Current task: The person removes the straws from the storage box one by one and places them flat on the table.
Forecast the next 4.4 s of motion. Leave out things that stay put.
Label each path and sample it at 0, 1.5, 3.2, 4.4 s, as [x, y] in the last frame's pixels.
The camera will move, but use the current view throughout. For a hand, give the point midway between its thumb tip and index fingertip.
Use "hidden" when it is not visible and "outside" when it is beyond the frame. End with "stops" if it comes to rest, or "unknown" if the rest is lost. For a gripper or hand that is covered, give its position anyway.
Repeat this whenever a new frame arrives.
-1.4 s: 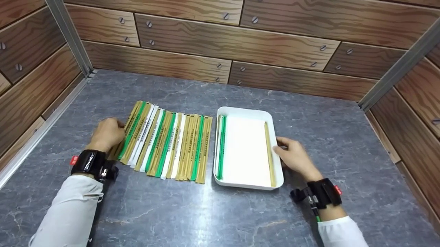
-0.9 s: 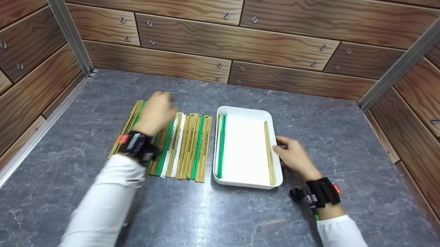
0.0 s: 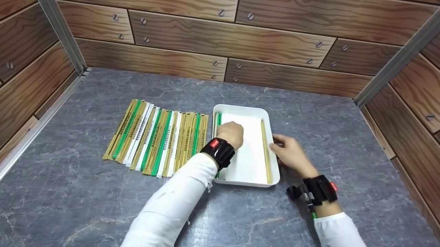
white paper-wrapped straw: hidden [122, 108] [115, 130] [115, 130]
left hand: [242, 139] [134, 105] [139, 111] [264, 148]

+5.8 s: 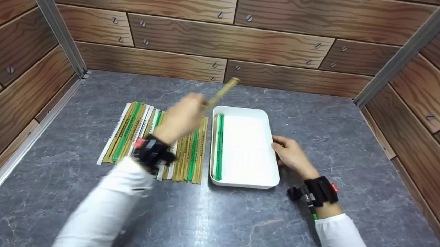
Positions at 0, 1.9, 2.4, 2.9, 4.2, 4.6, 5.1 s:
gold paper-wrapped straw: [205, 107] [112, 131] stops
green paper-wrapped straw: [221, 147] [221, 147] [221, 147] [224, 147] [215, 107] [158, 105] [108, 121]
left hand: [213, 114] [129, 122] [221, 114] [239, 137] [225, 112] [168, 105] [122, 116]

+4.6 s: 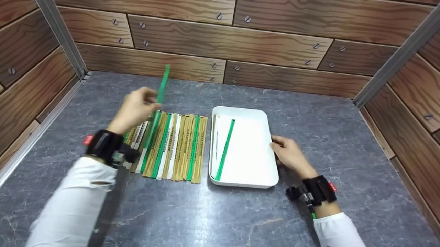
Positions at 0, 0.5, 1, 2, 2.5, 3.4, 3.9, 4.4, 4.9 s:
green paper-wrapped straw: [157, 104] [108, 121] [107, 129] stops
green paper-wrapped straw: [225, 150] [225, 150] [225, 150] [225, 150] [225, 150] [237, 139] [183, 105] [109, 113] [103, 130]
left hand: [167, 105] [121, 117] [119, 126] unknown

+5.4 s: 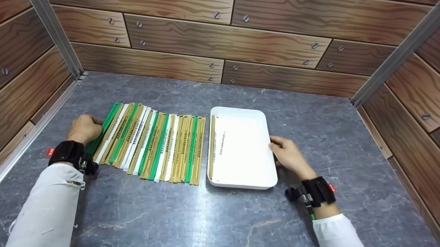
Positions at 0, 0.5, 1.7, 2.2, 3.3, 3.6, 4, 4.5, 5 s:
white paper-wrapped straw: [222, 145] [222, 145] [224, 146] [230, 129] [96, 111] [95, 119] [93, 131] [93, 131] [97, 132]
left hand: [110, 129] [125, 114] [235, 143] [236, 130] [111, 112] unknown

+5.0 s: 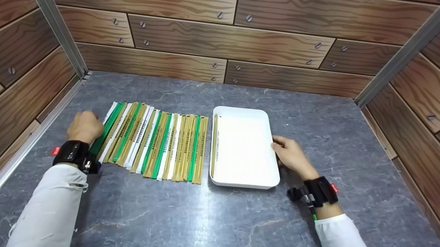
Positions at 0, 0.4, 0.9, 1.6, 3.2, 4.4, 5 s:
white paper-wrapped straw: [218, 145] [218, 145] [218, 145] [223, 143] [91, 126] [97, 127] [97, 127]

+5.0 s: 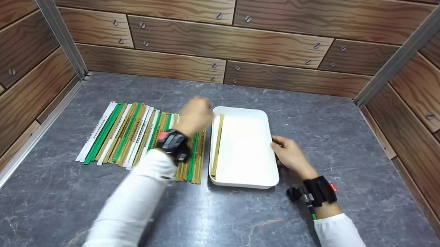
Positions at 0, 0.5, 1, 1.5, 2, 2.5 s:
gold paper-wrapped straw: [217, 146] [219, 142] [221, 143] [230, 122] [203, 133] [207, 141]
left hand: [216, 118] [239, 136] [236, 137] [239, 120] [210, 130] [213, 142]

